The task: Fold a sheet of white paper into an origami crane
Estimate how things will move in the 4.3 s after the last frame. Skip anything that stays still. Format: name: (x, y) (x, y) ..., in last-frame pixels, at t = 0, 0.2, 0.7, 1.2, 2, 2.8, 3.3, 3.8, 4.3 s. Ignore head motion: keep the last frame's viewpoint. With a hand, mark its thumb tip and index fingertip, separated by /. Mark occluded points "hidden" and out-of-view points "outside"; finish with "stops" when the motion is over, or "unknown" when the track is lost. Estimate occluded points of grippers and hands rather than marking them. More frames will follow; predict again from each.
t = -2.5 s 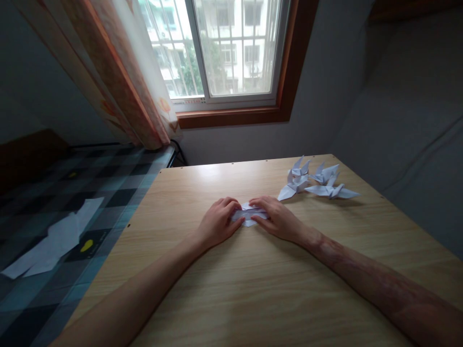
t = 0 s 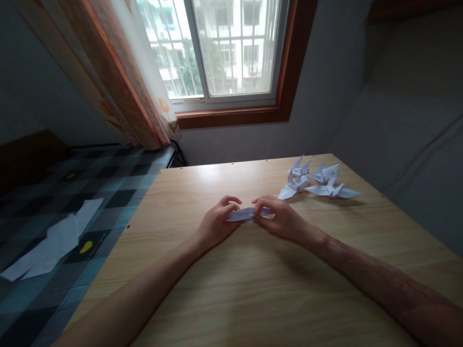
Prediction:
left hand: (245, 219)/(241, 216) (243, 217)/(240, 217) (238, 217)/(242, 216) (244, 227)/(249, 223) (242, 221)/(243, 222) (248, 226)/(248, 226) (245, 223)/(247, 216) (245, 224)/(248, 223) (243, 227)/(250, 222)
right hand: (255, 217)/(257, 218) (254, 216)/(256, 216) (255, 218)/(253, 223) (257, 223)/(253, 224) (253, 221)/(256, 222) (254, 222)/(250, 215) (254, 218)/(245, 214) (254, 224)/(250, 222) (253, 226)/(248, 222)

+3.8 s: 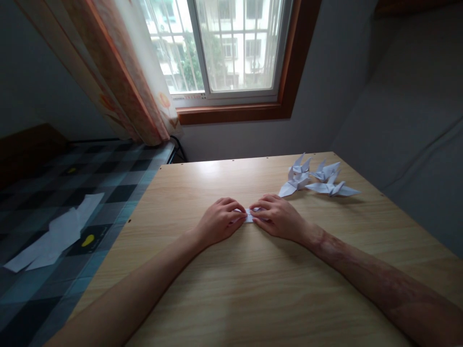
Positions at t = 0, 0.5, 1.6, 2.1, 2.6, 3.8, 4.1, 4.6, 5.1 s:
left hand: (245, 220)/(247, 219) (243, 223)/(249, 218) (244, 213)/(245, 216) (244, 213)/(245, 212) (247, 217)/(247, 218) (252, 212)/(254, 205) (253, 213)/(256, 209) (252, 212)/(250, 212) (251, 211)/(242, 200)
right hand: (254, 220)/(249, 218) (253, 222)/(248, 218) (256, 213)/(252, 215) (253, 215)/(252, 210) (254, 215)/(253, 213) (252, 208)/(250, 210) (253, 212)/(255, 206) (251, 214)/(253, 206) (252, 213)/(251, 210)

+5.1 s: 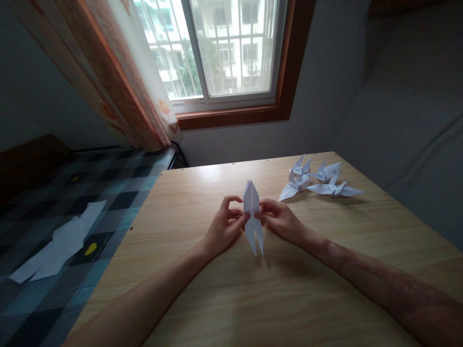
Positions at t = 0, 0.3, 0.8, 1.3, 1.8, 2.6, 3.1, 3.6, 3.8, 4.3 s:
left hand: (252, 215)/(243, 204) (251, 216)/(250, 214) (253, 219)/(251, 211) (255, 220)/(253, 205) (252, 216)/(252, 210) (249, 211)/(246, 211) (252, 213)/(251, 213) (251, 212)/(244, 211) (253, 214)/(248, 213) (256, 215)/(253, 217)
right hand: (254, 217)/(253, 214) (257, 214)/(252, 213) (255, 217)/(253, 212) (256, 215)/(257, 208) (255, 213)/(253, 210) (253, 221)/(249, 217) (253, 216)/(254, 216) (255, 213)/(257, 219) (254, 215)/(260, 220) (251, 223)/(257, 225)

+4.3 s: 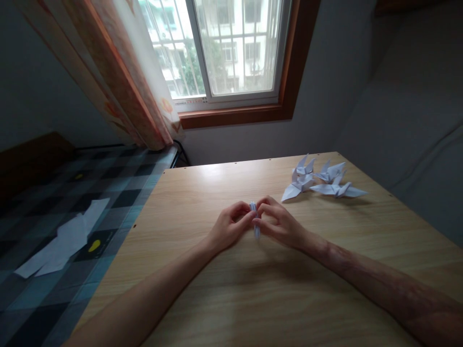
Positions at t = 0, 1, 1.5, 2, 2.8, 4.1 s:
left hand: (259, 214)/(256, 216) (255, 212)/(249, 215) (255, 214)/(244, 207) (256, 214)/(249, 211) (252, 210)/(245, 210) (255, 217)/(249, 201)
right hand: (253, 222)/(260, 225) (259, 214)/(261, 213) (259, 212)/(261, 200) (259, 212)/(260, 201) (259, 212)/(258, 211) (259, 215)/(254, 209)

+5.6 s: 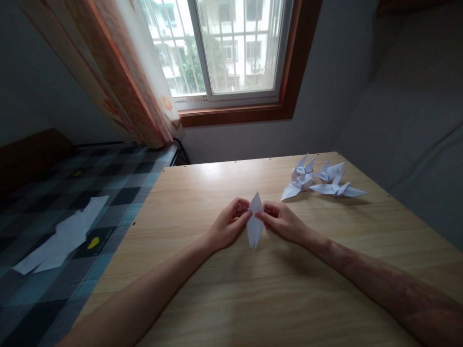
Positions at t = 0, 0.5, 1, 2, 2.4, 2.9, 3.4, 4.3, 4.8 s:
white folded origami paper: (255, 220) (257, 223) (250, 214) (254, 210) (255, 211) (258, 210) (254, 207) (253, 216) (251, 217)
left hand: (254, 212)/(251, 210) (257, 214)/(253, 222) (247, 202)/(247, 211) (257, 215)/(259, 216) (257, 216)/(259, 217) (260, 221)/(258, 220) (251, 209)/(256, 213) (258, 219)/(255, 220) (253, 217)/(251, 222)
right hand: (255, 213)/(259, 220) (259, 208)/(267, 224) (260, 216)/(251, 207) (256, 214)/(258, 193) (257, 214)/(258, 193) (257, 214)/(257, 211) (259, 213)/(251, 211) (261, 212)/(264, 186) (267, 203)/(263, 189)

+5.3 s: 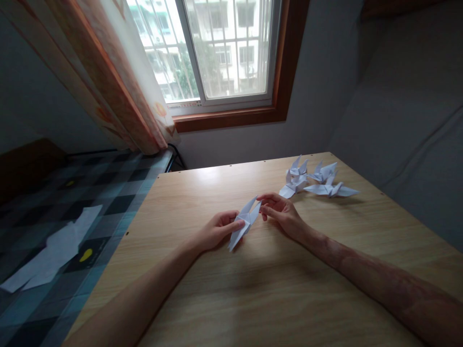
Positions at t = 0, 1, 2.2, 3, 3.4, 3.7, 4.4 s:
white folded origami paper: (245, 223) (246, 225) (244, 240) (243, 244) stops
left hand: (245, 223)/(246, 227) (249, 224)/(247, 229) (253, 223)/(250, 230) (252, 224)/(242, 235) (253, 225)/(242, 235) (252, 224)/(239, 235) (252, 223)/(245, 231)
right hand: (260, 209)/(257, 200) (260, 208)/(257, 205) (251, 218)/(252, 218) (253, 220)/(253, 218) (252, 221)/(250, 219) (251, 220)/(254, 226) (251, 221)/(255, 229)

